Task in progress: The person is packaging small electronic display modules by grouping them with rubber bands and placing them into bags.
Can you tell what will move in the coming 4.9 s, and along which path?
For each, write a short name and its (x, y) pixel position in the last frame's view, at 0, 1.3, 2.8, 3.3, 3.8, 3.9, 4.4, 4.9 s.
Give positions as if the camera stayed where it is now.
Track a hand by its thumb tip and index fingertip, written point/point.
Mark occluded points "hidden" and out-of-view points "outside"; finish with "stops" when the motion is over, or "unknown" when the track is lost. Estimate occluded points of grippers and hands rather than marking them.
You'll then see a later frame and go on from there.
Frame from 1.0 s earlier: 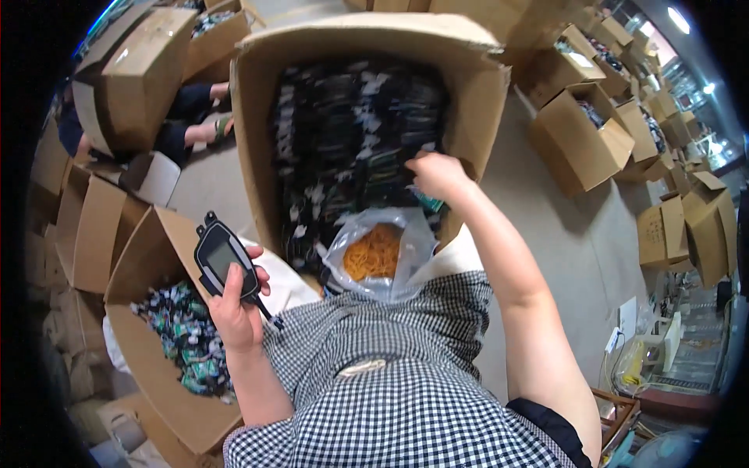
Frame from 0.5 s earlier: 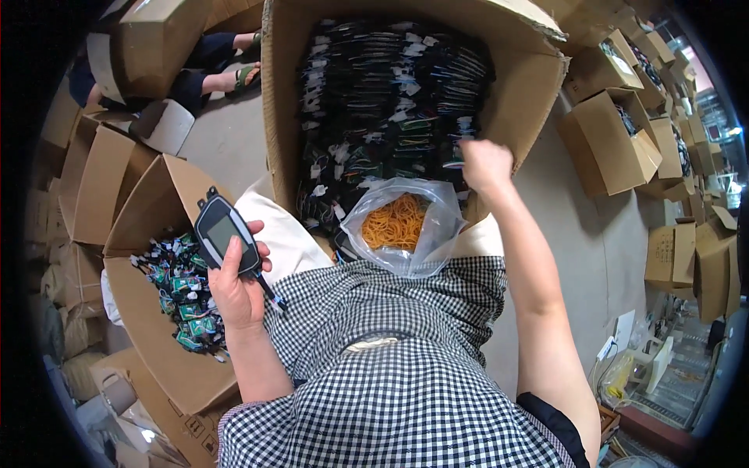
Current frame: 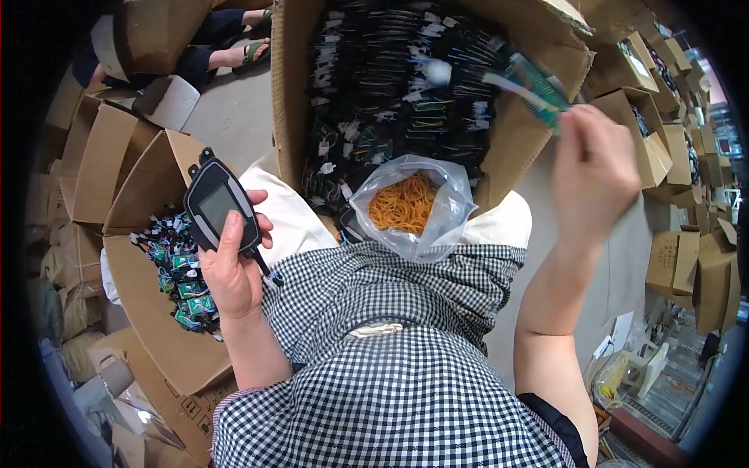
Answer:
black LCD display module: (221, 208) (322, 249) hidden (343, 235) (166, 281) hidden hidden hidden
green circuit board module with wires: (536, 89) (327, 247) hidden (340, 240) (165, 280) hidden hidden hidden
black LCD display module: hidden hidden hidden hidden hidden hidden (345, 86) (295, 184)
left hand: (233, 213)/(239, 190) (308, 263)/(330, 254) (375, 257)/(368, 231) (330, 252)/(334, 241) (183, 278)/(166, 276) (196, 269)/(175, 262) (302, 192)/(292, 166) (272, 176)/(301, 160)
right hand: (547, 132)/(546, 127) (419, 197)/(418, 192) (366, 239)/(357, 181) (373, 265)/(361, 194) (412, 143)/(414, 133) (390, 133)/(392, 117) (351, 103)/(350, 89) (415, 115)/(409, 97)

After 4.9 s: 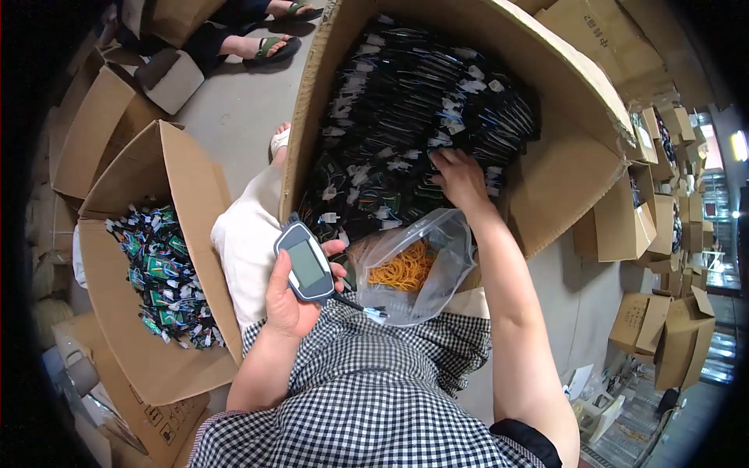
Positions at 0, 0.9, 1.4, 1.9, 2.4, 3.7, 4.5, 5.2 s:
black LCD display module: (304, 262) (348, 351) (373, 301) (316, 323) (384, 332) (346, 344) hidden hidden
green circuit board module with wires: hidden (348, 356) (365, 306) (310, 325) (374, 341) (339, 346) hidden hidden
left hand: (277, 251)/(311, 228) (373, 375)/(373, 320) (350, 330)/(358, 297) (305, 341)/(319, 316) (356, 353)/(380, 337) (322, 364)/(311, 333) (204, 295)/(196, 283) (356, 370)/(396, 295)
right hand: (439, 176)/(437, 154) (385, 341)/(386, 314) (425, 290)/(428, 258) (430, 269)/(429, 265) (420, 334)/(424, 328) (425, 344)/(417, 300) (425, 173)/(414, 158) (427, 331)/(418, 295)

